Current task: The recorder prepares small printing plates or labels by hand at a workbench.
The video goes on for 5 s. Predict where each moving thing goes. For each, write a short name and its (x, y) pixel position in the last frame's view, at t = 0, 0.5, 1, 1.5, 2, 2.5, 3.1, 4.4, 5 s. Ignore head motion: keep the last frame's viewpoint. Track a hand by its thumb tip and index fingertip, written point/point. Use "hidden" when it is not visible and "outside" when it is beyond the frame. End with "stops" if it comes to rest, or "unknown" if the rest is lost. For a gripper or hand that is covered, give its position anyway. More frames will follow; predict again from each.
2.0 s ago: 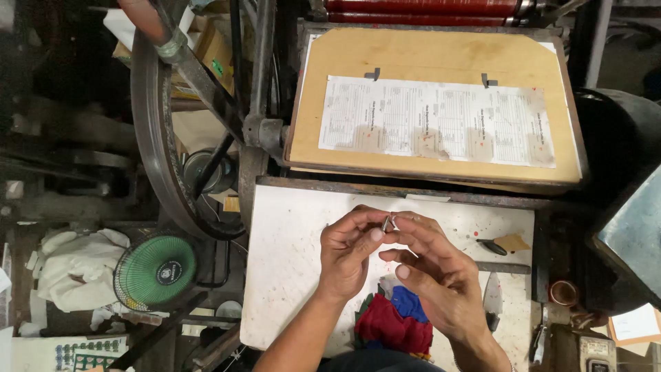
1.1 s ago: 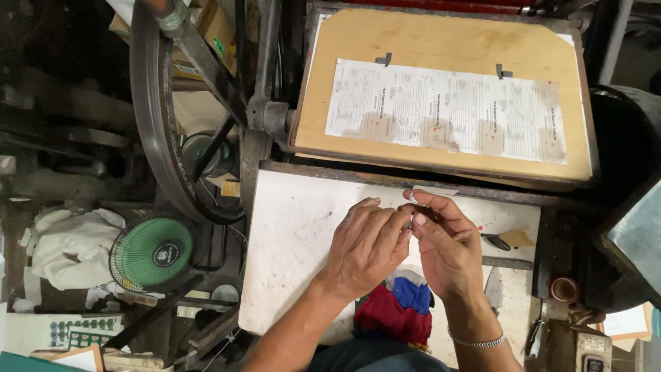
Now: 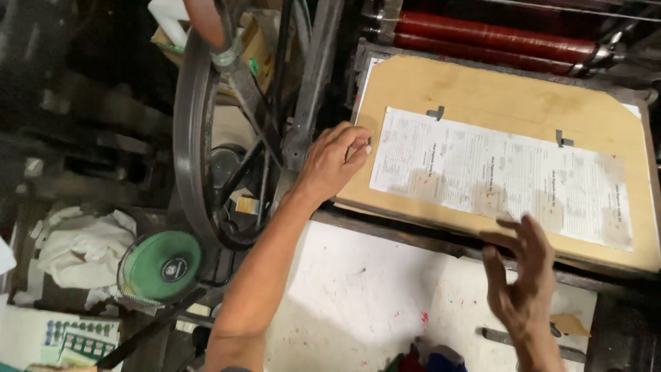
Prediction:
small gray metal gauge clip: (369, 142) (359, 135) (369, 126) (375, 123) stops
left hand: (367, 149)/(366, 134) (358, 142)/(357, 125) (366, 132)/(367, 121) (372, 125)/(373, 120) (364, 125)/(371, 120) (354, 124)/(373, 116) (361, 123)/(374, 118) (373, 122)/(376, 122) (369, 130)/(376, 122)
right hand: (489, 246)/(523, 214) (493, 146)/(511, 102) (487, 148)/(503, 109) (483, 151)/(499, 111) (477, 150)/(497, 110) (478, 151)/(497, 112) (479, 153)/(499, 114) stops

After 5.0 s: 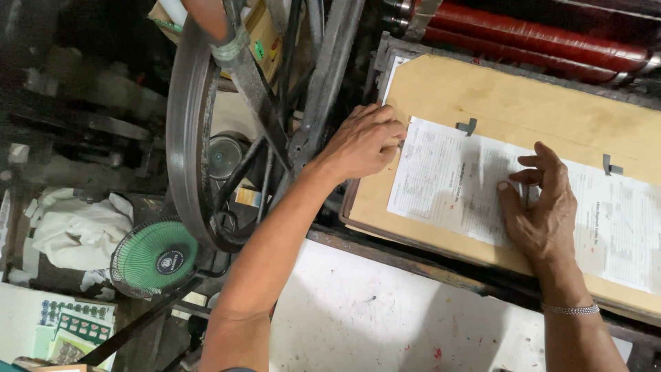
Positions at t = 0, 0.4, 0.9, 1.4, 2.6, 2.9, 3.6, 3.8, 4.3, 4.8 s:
left hand: (390, 148)/(398, 139) (392, 148)/(392, 143) (391, 160)/(392, 153) (390, 157)/(393, 152) (383, 146)/(396, 148) (386, 144)/(397, 142) (389, 146)/(394, 145) (381, 144)/(404, 139) (391, 138)/(400, 143) (395, 135)/(398, 138)

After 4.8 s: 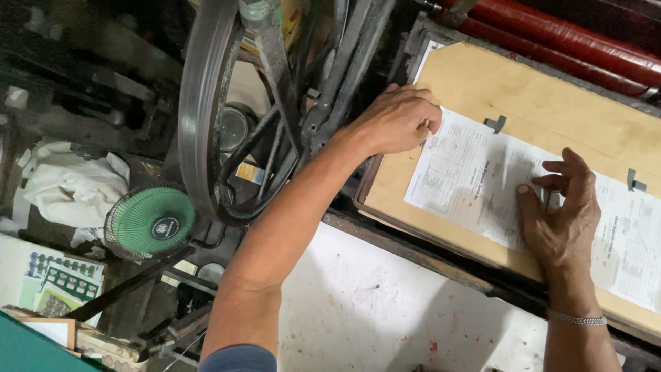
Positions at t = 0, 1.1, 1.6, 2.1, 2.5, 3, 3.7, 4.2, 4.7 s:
left hand: (423, 129)/(425, 132) (404, 130)/(426, 134) (413, 146)/(427, 135) (415, 167)/(427, 133) stops
right hand: (526, 189)/(564, 156) (525, 188)/(562, 155) (528, 189)/(563, 154) (533, 189)/(571, 148) (546, 178)/(577, 125) (463, 162)/(478, 89) (455, 163)/(473, 80) (479, 170)/(549, 94) (565, 354)/(523, 344)

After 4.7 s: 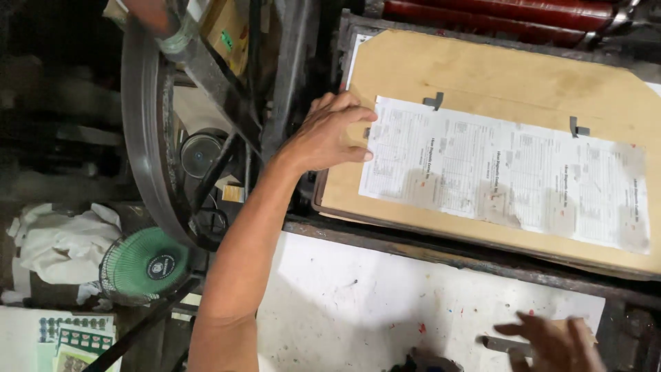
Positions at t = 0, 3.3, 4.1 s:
left hand: (366, 163)/(373, 123) (510, 312)/(491, 303) (512, 319)/(490, 310)
right hand: (563, 320)/(524, 317) (453, 267)/(494, 283) (459, 274)/(499, 285)

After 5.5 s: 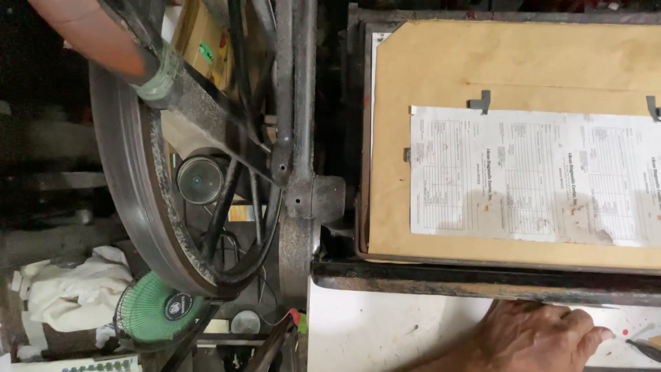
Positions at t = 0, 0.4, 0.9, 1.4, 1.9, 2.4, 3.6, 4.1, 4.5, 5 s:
left hand: (603, 339)/(579, 329) (608, 369)/(584, 333) (577, 359)/(581, 350) (574, 363)/(543, 368) outside outside outside outside outside outside
right hand: (580, 321)/(552, 309) (599, 339)/(587, 332) (518, 366)/(545, 361) outside outside outside outside outside outside outside

